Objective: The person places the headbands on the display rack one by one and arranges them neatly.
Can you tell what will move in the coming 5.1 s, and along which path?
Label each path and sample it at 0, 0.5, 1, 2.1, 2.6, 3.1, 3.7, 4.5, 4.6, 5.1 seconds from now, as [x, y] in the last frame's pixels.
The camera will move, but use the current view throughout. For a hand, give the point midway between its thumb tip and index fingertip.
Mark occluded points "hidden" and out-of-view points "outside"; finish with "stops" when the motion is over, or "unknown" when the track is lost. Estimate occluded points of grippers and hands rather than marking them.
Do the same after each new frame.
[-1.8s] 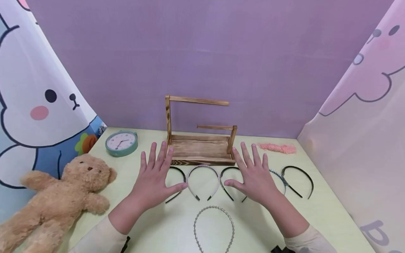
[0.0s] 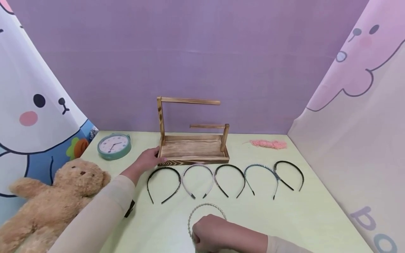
thin pearl headband: [207, 223] [202, 219] [197, 212] [191, 133] [210, 134] [219, 136] stops
right hand: [203, 244] [206, 238] [201, 224] [192, 146] [209, 146] [219, 148] [222, 148] [261, 147] [265, 151] [276, 171]

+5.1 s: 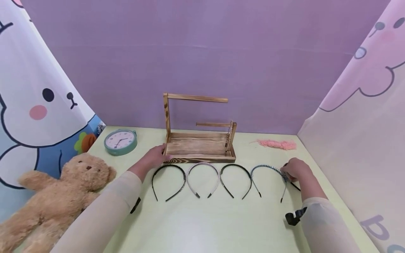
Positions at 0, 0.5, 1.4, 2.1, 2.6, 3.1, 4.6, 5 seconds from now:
black rhinestone headband: [294, 176] [293, 166] [265, 139] [212, 139] [198, 132] [209, 133] [213, 135] [213, 135]
right hand: [284, 172] [287, 165] [271, 135] [222, 135] [203, 131] [210, 131] [237, 147] [253, 164]

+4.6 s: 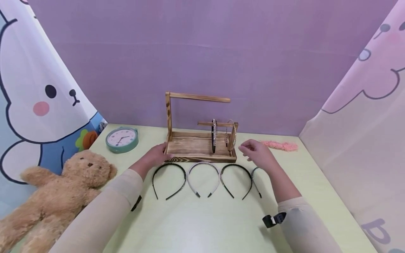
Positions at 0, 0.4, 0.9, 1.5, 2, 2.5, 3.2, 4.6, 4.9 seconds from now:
blue headband: [258, 181] [258, 181] [265, 180] [270, 161] [266, 132] [253, 108] [228, 96] [174, 110] [172, 109]
right hand: [238, 147] [254, 165] [254, 177] [264, 159] [268, 136] [258, 115] [230, 104] [175, 117] [171, 118]

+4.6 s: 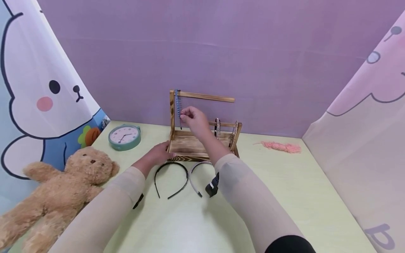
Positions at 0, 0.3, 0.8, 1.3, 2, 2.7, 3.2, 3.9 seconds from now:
dark beaded headband: [240, 182] [240, 182] [240, 182] [240, 182] [240, 182] [238, 181] [250, 175] [258, 137]
right hand: [178, 115] [175, 117] [179, 119] [191, 129] [219, 158] [225, 182] [236, 171] [255, 137]

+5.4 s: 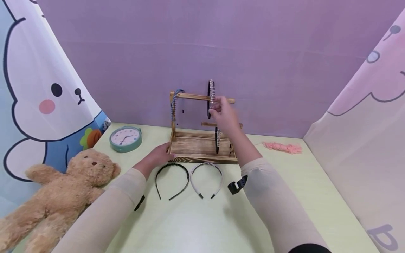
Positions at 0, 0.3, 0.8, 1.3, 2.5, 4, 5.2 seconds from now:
dark beaded headband: [211, 98] [197, 103] [190, 110] stops
light pink headband: [206, 180] [206, 180] [206, 180] [206, 180] [206, 180] [209, 176] [244, 97]
right hand: [210, 105] [195, 108] [188, 114] [188, 115] [198, 152] [199, 175] [248, 112]

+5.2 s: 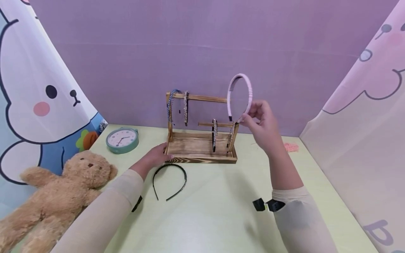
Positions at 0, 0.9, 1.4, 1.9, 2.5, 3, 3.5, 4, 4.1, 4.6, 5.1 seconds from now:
light pink headband: [240, 97] [224, 93] [203, 99] [200, 102] [198, 104] stops
right hand: [244, 111] [223, 105] [203, 110] [199, 113] [198, 115] [196, 116] [197, 117] [182, 145] [181, 160] [186, 176] [189, 177]

